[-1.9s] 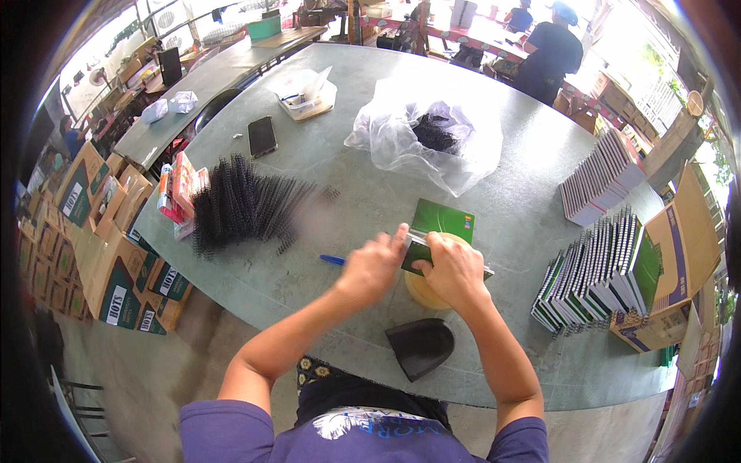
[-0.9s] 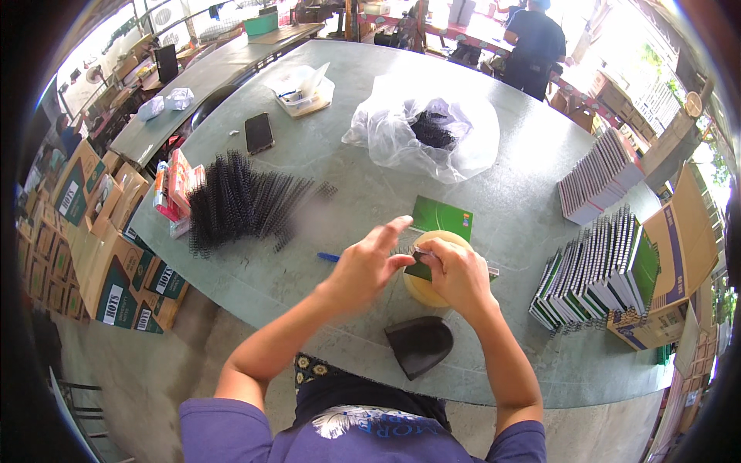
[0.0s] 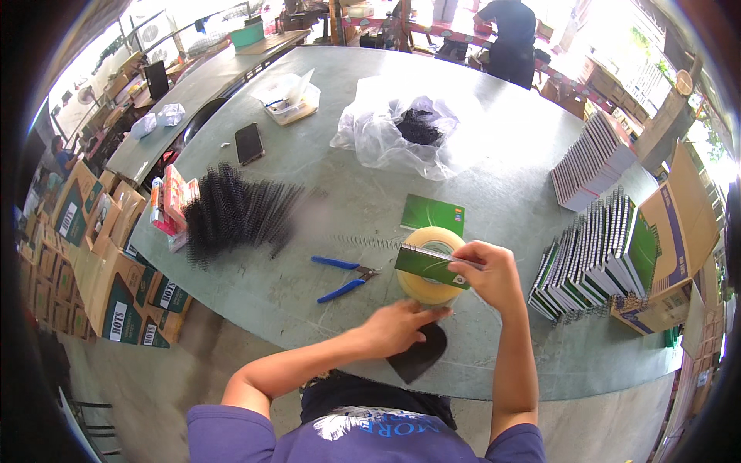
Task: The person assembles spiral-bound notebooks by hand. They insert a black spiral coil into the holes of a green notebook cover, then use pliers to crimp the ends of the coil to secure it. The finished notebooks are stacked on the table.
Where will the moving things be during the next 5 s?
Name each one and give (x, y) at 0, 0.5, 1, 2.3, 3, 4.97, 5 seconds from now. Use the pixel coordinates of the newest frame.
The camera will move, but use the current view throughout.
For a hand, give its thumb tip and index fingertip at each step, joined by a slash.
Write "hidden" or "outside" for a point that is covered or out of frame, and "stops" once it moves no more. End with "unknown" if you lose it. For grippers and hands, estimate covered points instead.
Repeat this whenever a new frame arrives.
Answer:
small green notebook: (435, 265) (438, 270) (446, 269) (436, 279) (424, 267) (487, 226) (489, 229)
black spiral coil: (373, 243) (379, 225) (407, 242) (448, 274) (402, 247) hidden hidden
black rubber pad: (419, 352) (406, 297) (422, 300) (418, 346) stops
left hand: (421, 327)/(441, 305) (402, 270)/(418, 257) (418, 281)/(431, 269) (454, 282)/(457, 266) (462, 287)/(467, 283) (404, 217)/(404, 210) (408, 220)/(408, 212)
right hand: (454, 266)/(453, 256) (460, 273)/(459, 265) (457, 276)/(458, 267) (454, 288)/(452, 279) (457, 288)/(458, 274) (495, 218)/(496, 205) (497, 218)/(497, 206)

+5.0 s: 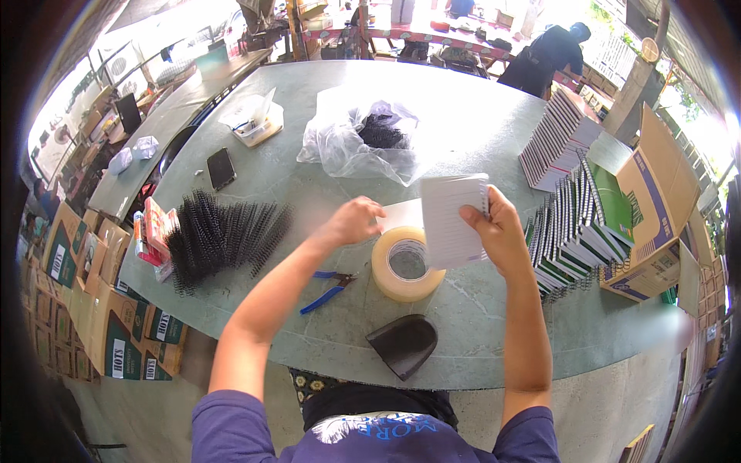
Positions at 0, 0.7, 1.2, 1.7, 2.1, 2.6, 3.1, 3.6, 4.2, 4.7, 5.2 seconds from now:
small green notebook: (455, 220) (441, 267) (398, 251) (400, 252) (413, 250) (418, 252) (413, 254) (404, 264) (405, 264) (398, 268) (409, 258)
loose green notebook cover: (403, 216) (438, 266) hidden hidden hidden hidden hidden hidden hidden hidden hidden
black spiral coil: hidden hidden hidden hidden hidden hidden hidden (369, 252) (375, 249) (372, 250) (350, 242)
black rubber pad: (403, 344) (403, 344) (403, 344) (403, 344) (403, 344) (403, 344) (403, 344) (403, 344) (403, 344) (403, 344) (407, 327)
left hand: (380, 223)/(379, 216) (412, 241)/(414, 232) (290, 245)/(280, 245) (337, 251)/(343, 219) (343, 254)/(341, 231) (353, 260)/(354, 245) (365, 275)/(369, 242) (373, 257)/(369, 248) (366, 254)/(366, 243) (378, 253)/(369, 242) (398, 320)/(401, 300)
right hand: (461, 208)/(461, 197) (460, 234)/(440, 246) (420, 248)/(416, 236) (388, 257)/(397, 250) (385, 256)/(397, 245) (389, 260)/(401, 251) (391, 252)/(394, 244) (392, 252)/(386, 245) (403, 261)/(405, 251) (398, 257)/(397, 252) (428, 260)/(429, 251)

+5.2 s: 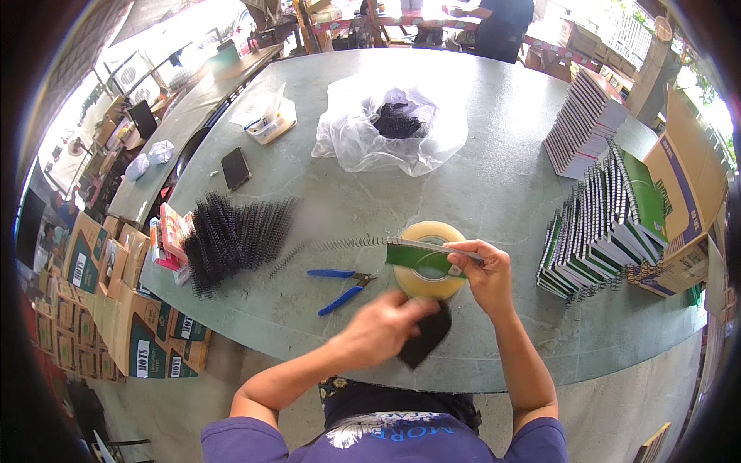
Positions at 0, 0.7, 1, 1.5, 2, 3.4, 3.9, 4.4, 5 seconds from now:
small green notebook: (428, 257) (435, 262) (440, 256) (464, 265) (443, 267) (449, 283) (447, 274) (440, 274) (421, 273)
black spiral coil: (365, 242) (426, 251) (414, 237) (431, 251) (449, 265) (457, 274) (455, 270) (454, 274) (398, 255)
black rubber pad: (426, 332) (398, 264) (416, 295) (433, 252) (426, 346) stops
left hand: (416, 324)/(420, 303) (395, 262)/(403, 243) (415, 266)/(424, 252) (436, 243)/(444, 223) (443, 277)/(445, 262) (451, 283)/(453, 259) (443, 277)/(445, 261) (458, 283)/(463, 261) (454, 297)/(468, 280)
right hand: (449, 259)/(449, 249) (450, 263)/(450, 254) (449, 262)/(452, 247) (449, 272)/(444, 255) (449, 275)/(445, 262) (465, 284)/(468, 272) (462, 279)/(457, 271) (457, 285)/(454, 272) (471, 290)/(457, 280)

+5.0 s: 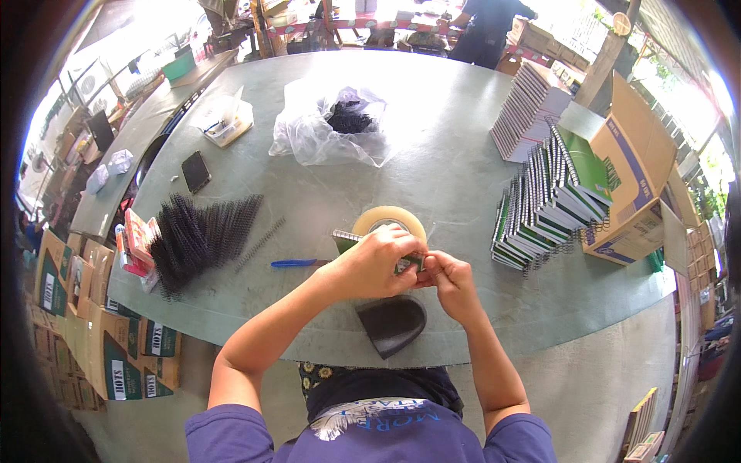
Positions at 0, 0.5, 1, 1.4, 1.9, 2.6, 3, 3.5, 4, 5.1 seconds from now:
small green notebook: (380, 251) (372, 259) (474, 267) (659, 102) (613, 168) (613, 168) (613, 168) (646, 169) (663, 201) hidden
black spiral coil: (357, 237) (348, 242) (473, 252) (675, 118) (625, 182) (625, 182) hidden hidden hidden hidden
bundle of green spiral notebooks: (574, 177) (574, 177) (574, 177) (574, 177) (574, 177) (574, 177) (574, 177) (616, 183) (632, 210) (440, 216)
left hand: (413, 270)/(424, 253) (406, 281)/(420, 269) (458, 257)/(471, 209) (613, 132)/(638, 112) (549, 94)/(542, 121) (517, 198)/(532, 220) (535, 191)/(524, 204) (613, 148)/(578, 145) (632, 188)/(602, 170) (392, 160)/(429, 178)
right hand: (429, 265)/(415, 257) (420, 280)/(414, 273) (508, 282)/(505, 273) (667, 193)/(655, 176) (609, 159)/(587, 162) (571, 236)/(550, 228) (618, 216)/(592, 206) (623, 169)/(607, 172) (650, 203)/(631, 194) (431, 258)/(493, 209)

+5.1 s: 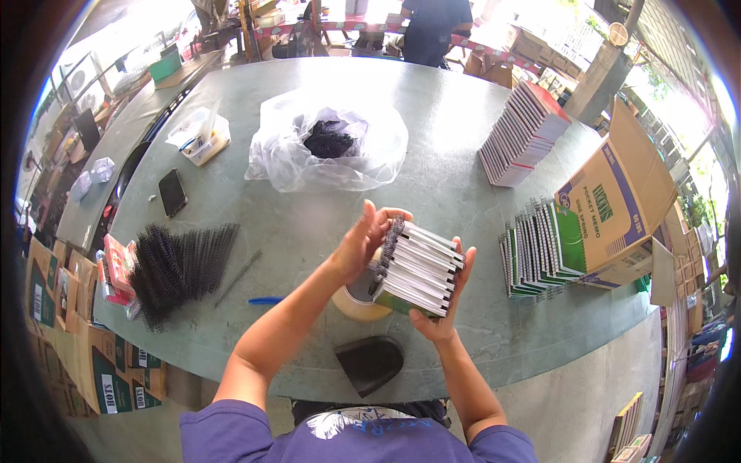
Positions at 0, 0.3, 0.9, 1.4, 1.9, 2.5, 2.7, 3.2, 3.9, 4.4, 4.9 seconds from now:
blue-handled pliers: (267, 301) (267, 301) (267, 301) (267, 301) (267, 301) (267, 301) (267, 301) (267, 301) (282, 279) (349, 280) (342, 274)
bundle of green spiral notebooks: (417, 270) (418, 268) (425, 264) (402, 277) (476, 280) (469, 315) (468, 313) (473, 307) (436, 308) (425, 309) (423, 308)
left hand: (367, 204)/(408, 218) (385, 205)/(421, 229) (413, 192)/(430, 231) (357, 234)/(389, 243) (458, 260)/(443, 252) (445, 287)/(443, 271) (448, 288)/(450, 255) (442, 295)/(445, 264) (285, 305)/(290, 273) (340, 294)/(348, 263) (338, 285)/(338, 260)
right hand: (407, 307)/(475, 253) (403, 318)/(467, 244) (401, 316)/(459, 260) (387, 327)/(470, 265) (491, 289)/(462, 268) (486, 317)/(462, 299) (476, 317)/(456, 300) (465, 313)/(458, 294) (490, 290)/(454, 284) (481, 284)/(444, 286) (483, 283)/(445, 286)

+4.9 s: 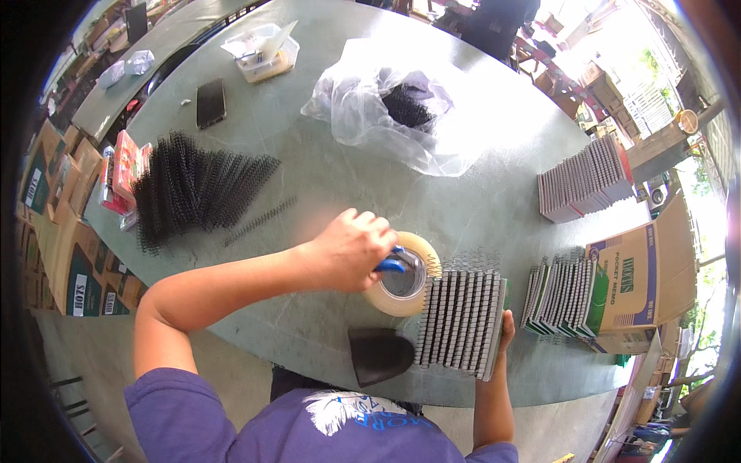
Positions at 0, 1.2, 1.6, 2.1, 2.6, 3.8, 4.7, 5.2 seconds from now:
blue-handled pliers: (394, 259) (432, 175) (438, 322) (448, 285) (442, 275) (366, 345) (374, 294) (411, 209)
roll of clear packing tape: (401, 273) (294, 204) stops
white plastic bag of coil offcuts: (396, 109) (416, 117) (448, 237) (469, 248) (469, 248) (469, 248) (469, 248) (437, 250)
bundle of green spiral notebooks: (461, 321) (490, 335) (512, 358) (485, 338) (484, 333) (486, 321) (489, 334) (487, 362)
left hand: (377, 265)/(388, 238) (412, 173)/(424, 164) (419, 316)/(434, 303) (426, 292)/(443, 264) (407, 268)/(431, 249) (347, 334)/(365, 318) (364, 308)/(367, 276) (413, 240)/(420, 211)
right hand: (513, 311)/(477, 299) (501, 324)/(478, 304) (518, 343)/(494, 320) (535, 337)/(508, 311) (535, 334)/(504, 308) (508, 324)/(485, 304) (521, 337)/(496, 316) (532, 358)/(506, 338)

